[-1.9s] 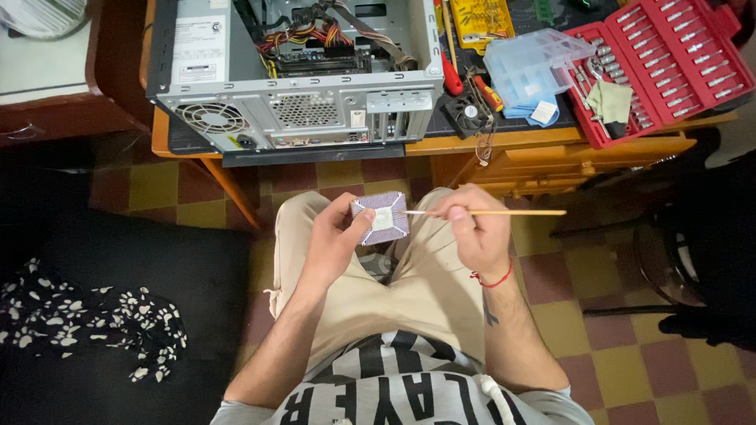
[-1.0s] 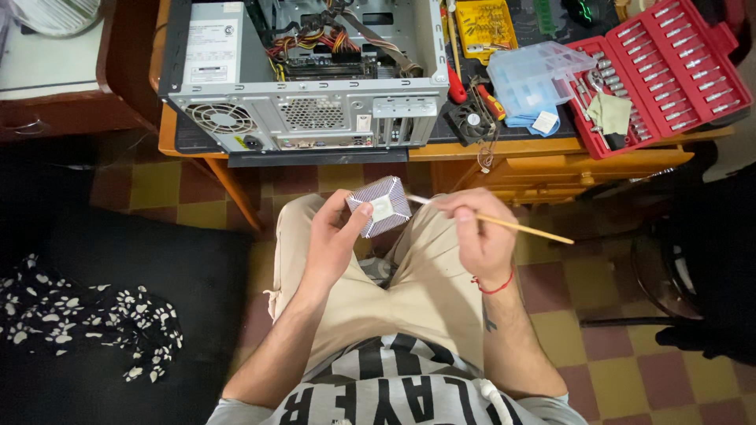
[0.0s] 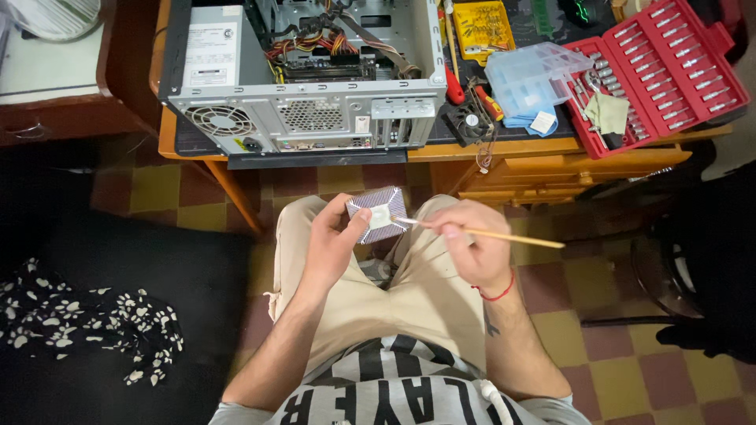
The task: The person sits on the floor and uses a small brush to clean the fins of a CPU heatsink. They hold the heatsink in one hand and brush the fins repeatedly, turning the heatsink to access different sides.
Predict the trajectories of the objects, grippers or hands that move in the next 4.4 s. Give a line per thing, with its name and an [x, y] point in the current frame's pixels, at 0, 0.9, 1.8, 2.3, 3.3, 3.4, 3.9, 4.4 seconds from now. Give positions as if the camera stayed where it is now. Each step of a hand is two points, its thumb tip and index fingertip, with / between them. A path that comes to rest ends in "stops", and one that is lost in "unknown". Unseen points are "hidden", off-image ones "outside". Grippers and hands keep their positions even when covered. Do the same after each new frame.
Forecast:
left hand: [365, 213]/[365, 214] [363, 214]/[363, 215] [361, 215]/[362, 216] [367, 215]/[367, 213] [375, 218]/[369, 209] [379, 220]/[372, 209] stops
right hand: [444, 222]/[428, 225] [450, 218]/[434, 226] [451, 222]/[434, 231] [442, 223]/[426, 228] [463, 207]/[443, 212] [446, 206]/[427, 208] [448, 210]/[430, 211] [452, 209]/[435, 211]

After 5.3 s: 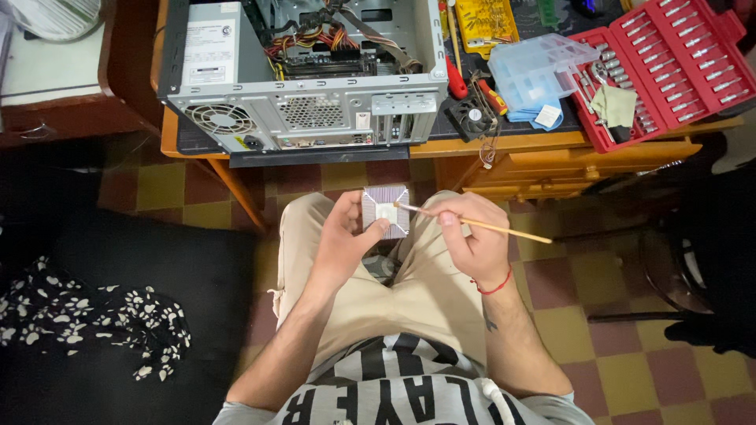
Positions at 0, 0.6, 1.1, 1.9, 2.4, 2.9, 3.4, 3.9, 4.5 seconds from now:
right hand: [439, 208]/[426, 210] [453, 199]/[438, 206] [452, 203]/[437, 211] [446, 205]/[429, 211] [443, 207]/[427, 213] [447, 218]/[430, 221] [446, 215]/[428, 220] [449, 211]/[430, 216] [437, 213]/[421, 219]

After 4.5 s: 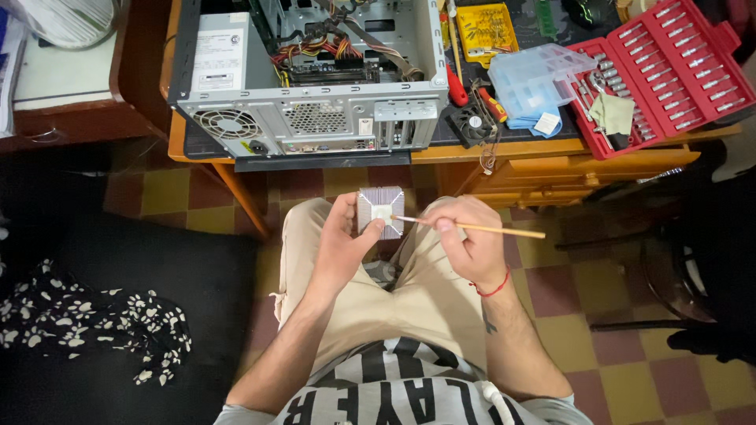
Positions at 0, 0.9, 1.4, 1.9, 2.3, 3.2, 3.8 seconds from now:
thin wooden-handled paintbrush: [468, 226] [485, 216] [483, 222] [481, 223] [467, 228] [474, 232] [467, 235]
right hand: [438, 216]/[422, 222] [457, 208]/[441, 220] [454, 215]/[438, 226] [452, 217]/[436, 225] [436, 222]/[420, 230] [447, 227]/[433, 238] [435, 232]/[424, 239]

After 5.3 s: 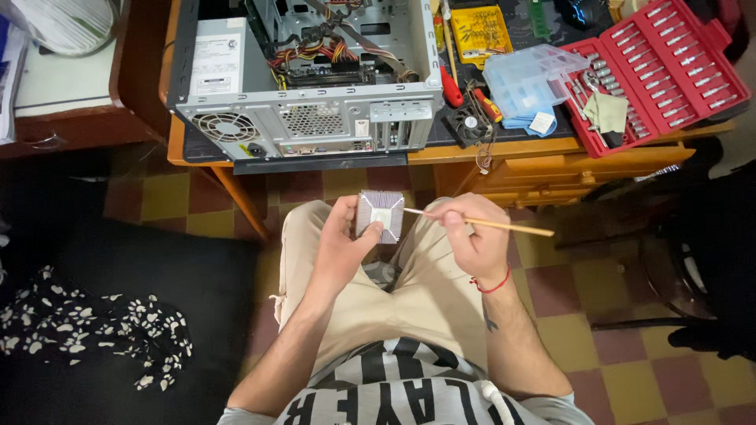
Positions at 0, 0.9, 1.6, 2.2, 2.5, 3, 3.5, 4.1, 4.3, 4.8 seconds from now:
thin wooden-handled paintbrush: [475, 221] [482, 223] [462, 227] [478, 223] [482, 221] [464, 231] [469, 231] [487, 219] [473, 222] [480, 217]
left hand: [382, 225]/[374, 201] [381, 227]/[373, 205] [379, 224]/[371, 202] [380, 223]/[370, 210] [380, 224]/[368, 213] [380, 222]/[370, 208] [383, 223]/[363, 190] [380, 219]/[354, 184] [385, 222]/[366, 199] [376, 217]/[359, 209]
right hand: [445, 209]/[428, 217] [453, 211]/[438, 224] [430, 219]/[416, 232] [448, 216]/[437, 232] [453, 212]/[440, 228] [427, 221]/[415, 231] [436, 218]/[419, 225] [466, 209]/[451, 210] [447, 211]/[436, 211] [456, 201]/[440, 205]

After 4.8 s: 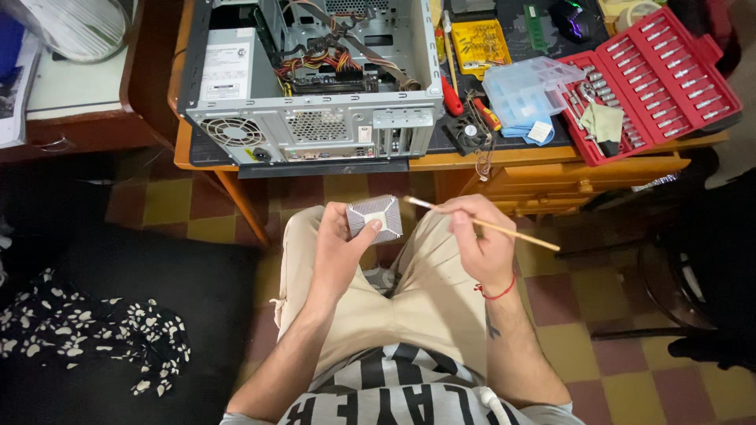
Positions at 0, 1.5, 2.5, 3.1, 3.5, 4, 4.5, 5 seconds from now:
thin wooden-handled paintbrush: [481, 223] [475, 231] [472, 230] [477, 227] [470, 229] [462, 229] stops
right hand: [458, 207]/[442, 211] [444, 220]/[431, 226] [443, 218]/[427, 224] [449, 215]/[432, 218] [442, 219]/[425, 222] [434, 220]/[420, 225] [428, 223]/[416, 231] [428, 225]/[413, 230]

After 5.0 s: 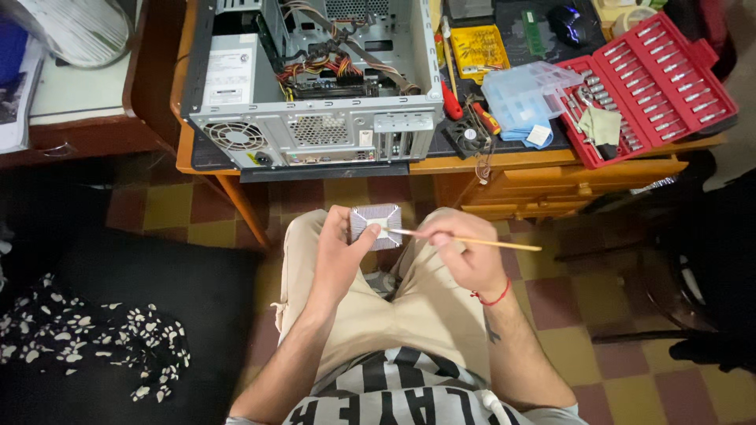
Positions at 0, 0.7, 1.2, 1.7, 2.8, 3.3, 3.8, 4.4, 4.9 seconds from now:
square aluminium CPU heatsink: [376, 227] [375, 226] [376, 226] [376, 227] [376, 227] [376, 227] [381, 230] [391, 234] [390, 232]
thin wooden-handled paintbrush: [462, 238] [477, 231] [459, 244] [469, 245] [471, 241] [471, 243] [480, 239] [465, 237] [489, 220]
left hand: [376, 228]/[362, 223] [377, 227]/[362, 221] [377, 227]/[362, 222] [377, 228]/[364, 222] [379, 229]/[363, 223] [379, 230]/[367, 222] [384, 233]/[374, 209] [384, 235]/[381, 210] [385, 234]/[382, 211]
right hand: [428, 229]/[414, 234] [448, 225]/[434, 235] [427, 235]/[412, 242] [437, 238]/[420, 242] [438, 234]/[426, 244] [437, 238]/[423, 248] [451, 228]/[433, 236] [435, 227]/[420, 228] [471, 206]/[453, 208]

